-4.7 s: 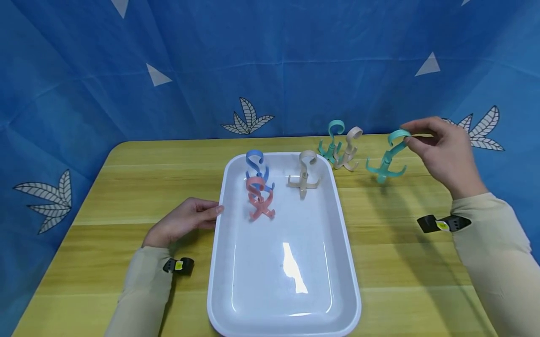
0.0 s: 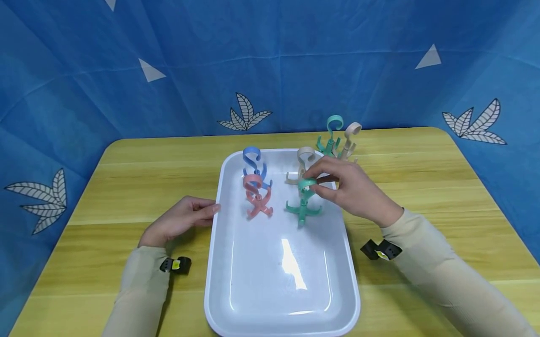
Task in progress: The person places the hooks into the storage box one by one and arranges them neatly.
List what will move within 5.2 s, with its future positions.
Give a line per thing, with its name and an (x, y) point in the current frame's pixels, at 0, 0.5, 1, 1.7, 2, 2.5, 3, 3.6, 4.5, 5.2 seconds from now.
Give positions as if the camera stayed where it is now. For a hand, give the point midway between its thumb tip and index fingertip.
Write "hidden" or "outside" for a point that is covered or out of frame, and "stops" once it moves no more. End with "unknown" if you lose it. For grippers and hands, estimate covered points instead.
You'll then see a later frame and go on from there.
beige plastic four-prong hook: (348, 144) (348, 144) (348, 144) (348, 144) (348, 144) (348, 144) (352, 148) (367, 156) (378, 183) (385, 201)
right hand: (309, 185) (326, 170) (342, 154) (355, 135) (357, 128) (353, 126) (353, 127) (364, 131) (373, 145) (374, 165)

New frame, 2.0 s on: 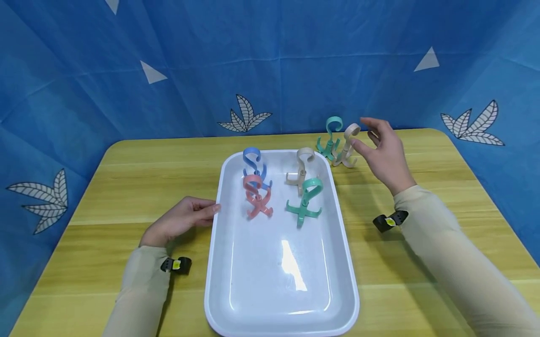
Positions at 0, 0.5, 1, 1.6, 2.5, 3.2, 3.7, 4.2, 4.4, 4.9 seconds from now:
beige plastic four-prong hook: (347, 148) (347, 148) (349, 148) (360, 154) (368, 171) (370, 188) (365, 199) (349, 216) (345, 218) (326, 224)
right hand: (356, 129) (352, 127) (352, 128) (363, 132) (372, 146) (373, 165) (369, 180) (352, 198) (346, 202) (330, 208)

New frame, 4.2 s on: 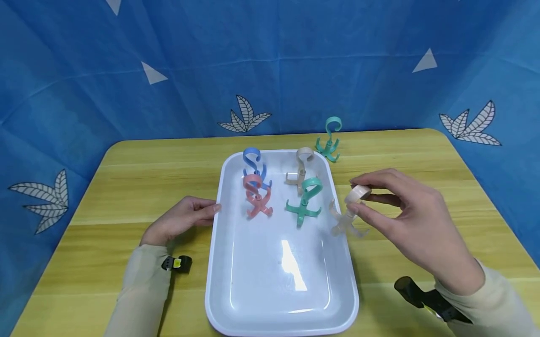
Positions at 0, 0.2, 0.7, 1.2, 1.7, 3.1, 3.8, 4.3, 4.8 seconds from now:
beige plastic four-prong hook: (348, 214) (344, 217) (326, 223) (310, 225) (292, 233) (257, 236) stops
right hand: (351, 197) (345, 201) (329, 207) (311, 209) (292, 220) (253, 225) (272, 206) (299, 185) (328, 157)

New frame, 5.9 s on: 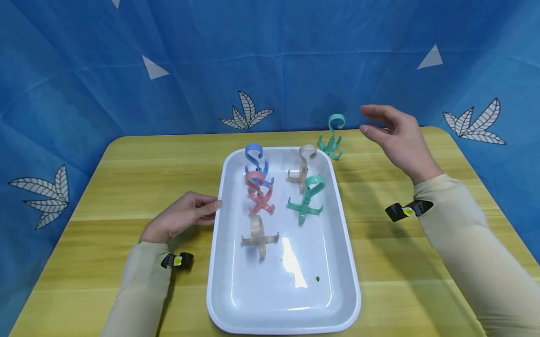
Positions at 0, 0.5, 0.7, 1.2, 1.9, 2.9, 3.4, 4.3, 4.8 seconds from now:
green plastic four-prong hook: (332, 139) (332, 139) (332, 139) (332, 139) (334, 141) (358, 140) (370, 142) (377, 151) (373, 176)
right hand: (362, 118) (351, 114) (345, 114) (340, 117) (339, 119) (365, 115) (379, 117) (389, 126) (390, 152)

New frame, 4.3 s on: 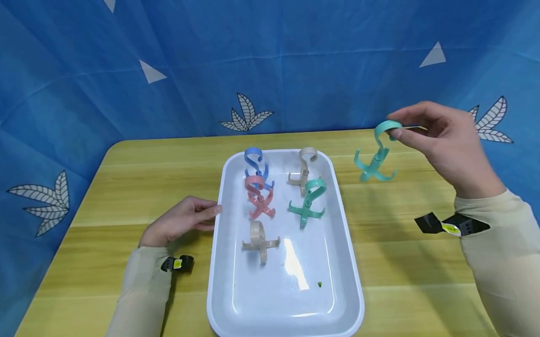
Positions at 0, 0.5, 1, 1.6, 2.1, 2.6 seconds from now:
green plastic four-prong hook: (379, 155) (375, 182) (360, 216) (328, 237) (313, 255) (312, 260)
right hand: (392, 127) (392, 155) (370, 192) (334, 223) (318, 248) (316, 252)

